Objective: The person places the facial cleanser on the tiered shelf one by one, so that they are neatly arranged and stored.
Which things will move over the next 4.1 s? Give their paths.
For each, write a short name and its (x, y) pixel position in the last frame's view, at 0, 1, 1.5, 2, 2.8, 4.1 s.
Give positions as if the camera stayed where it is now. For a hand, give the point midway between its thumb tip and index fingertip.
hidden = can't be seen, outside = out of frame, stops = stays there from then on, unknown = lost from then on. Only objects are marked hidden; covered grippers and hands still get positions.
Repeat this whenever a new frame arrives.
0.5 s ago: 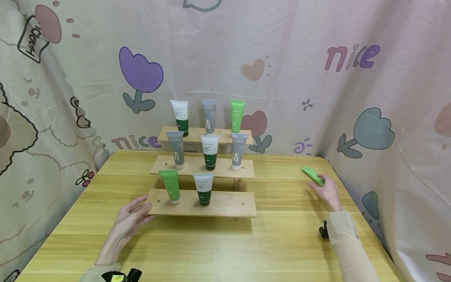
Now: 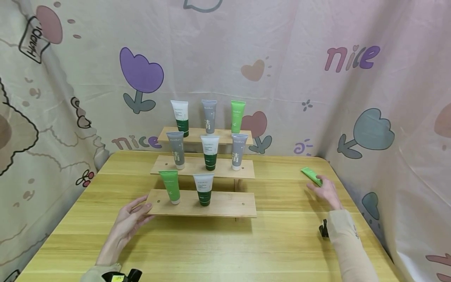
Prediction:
light green facial cleanser tube: (312, 176) (306, 181) (304, 188) (304, 189) (306, 191) (297, 183)
right hand: (311, 181) (308, 184) (306, 186) (307, 189) (304, 192) (293, 183)

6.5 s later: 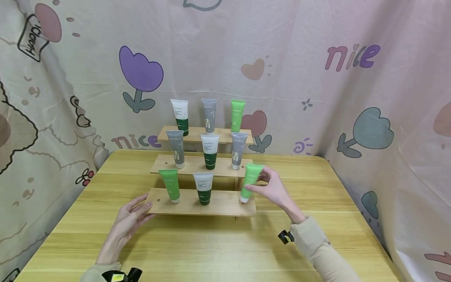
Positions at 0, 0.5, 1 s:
light green facial cleanser tube: (249, 183) (241, 186) (239, 187)
right hand: (245, 182) (235, 186) (233, 189)

